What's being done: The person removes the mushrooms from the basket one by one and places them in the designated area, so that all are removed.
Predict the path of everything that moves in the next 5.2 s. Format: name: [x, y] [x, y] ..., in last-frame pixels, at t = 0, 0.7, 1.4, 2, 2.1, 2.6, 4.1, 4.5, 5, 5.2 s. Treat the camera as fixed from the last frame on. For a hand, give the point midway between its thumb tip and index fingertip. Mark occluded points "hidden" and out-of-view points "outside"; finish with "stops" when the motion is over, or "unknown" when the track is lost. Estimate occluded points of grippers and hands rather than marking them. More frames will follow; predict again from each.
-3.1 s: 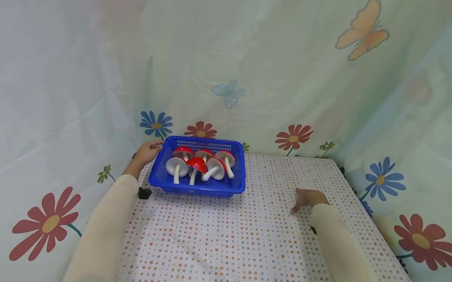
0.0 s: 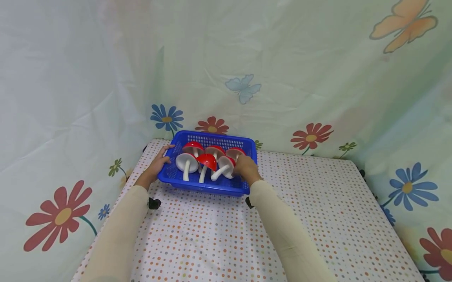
red and white toy mushroom: [225, 167] [226, 167] [237, 153] [278, 153] [278, 157] [271, 165] [273, 171] stops
right hand: [245, 171] [243, 158] [256, 145] [297, 148] [296, 151] [288, 158] [292, 172] [290, 167] [244, 160] [234, 161]

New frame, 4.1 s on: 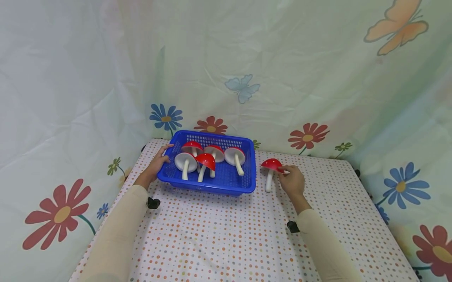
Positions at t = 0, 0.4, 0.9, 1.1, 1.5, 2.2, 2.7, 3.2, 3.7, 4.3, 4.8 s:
red and white toy mushroom: [205, 164] [205, 164] [205, 164] [205, 164] [205, 164] [204, 163] [206, 161] [213, 162] [211, 163] [209, 162] [213, 157]
right hand: [290, 171] [288, 166] [243, 159] [233, 161] [226, 169] [223, 166] [226, 162] [229, 155] [227, 154] [226, 155] [230, 150]

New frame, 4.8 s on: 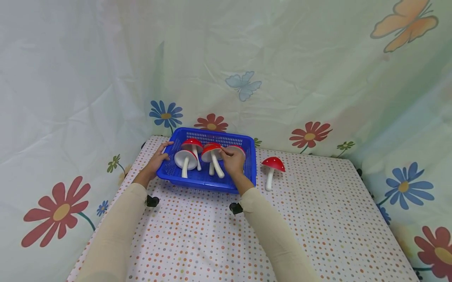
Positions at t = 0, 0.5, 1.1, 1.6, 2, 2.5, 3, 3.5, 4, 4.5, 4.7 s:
red and white toy mushroom: [213, 155] [238, 144] [289, 149] [300, 169] [298, 172] [297, 178] stops
right hand: [230, 148] [257, 136] [310, 143] [323, 164] [320, 168] [318, 175] [321, 177] [302, 160] [264, 150] [253, 148] [257, 147]

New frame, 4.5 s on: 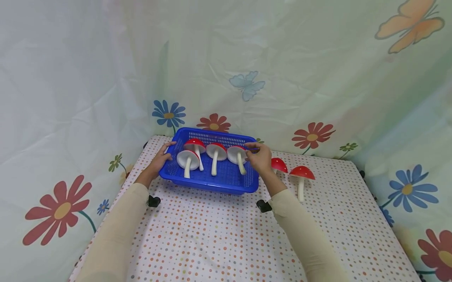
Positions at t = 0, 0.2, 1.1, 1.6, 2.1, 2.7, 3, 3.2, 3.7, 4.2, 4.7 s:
red and white toy mushroom: [188, 161] [188, 161] [188, 161] [188, 161] [188, 161] [188, 161] [188, 161] [188, 161] [196, 161] [216, 153] [217, 160]
right hand: [257, 149] [260, 148] [223, 151] [214, 153] [209, 160] [208, 166] [210, 166] [211, 165] [216, 157] [231, 145] [231, 152]

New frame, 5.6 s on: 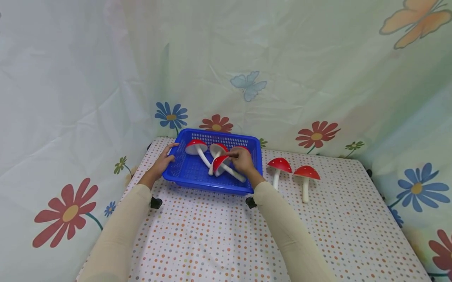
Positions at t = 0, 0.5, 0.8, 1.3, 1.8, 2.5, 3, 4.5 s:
red and white toy mushroom: [222, 165] [229, 156] [244, 147] [297, 142] [333, 168] [332, 179] [334, 184] [337, 187]
right hand: [238, 156] [244, 147] [261, 137] [318, 134] [359, 163] [357, 176] [361, 184] [251, 145]

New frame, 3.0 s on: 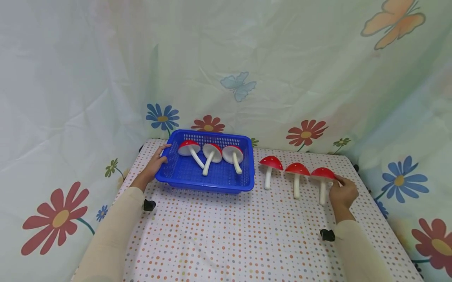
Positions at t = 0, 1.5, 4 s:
red and white toy mushroom: [233, 155] [233, 155] [224, 155]
right hand: [348, 179] [242, 144] [240, 155]

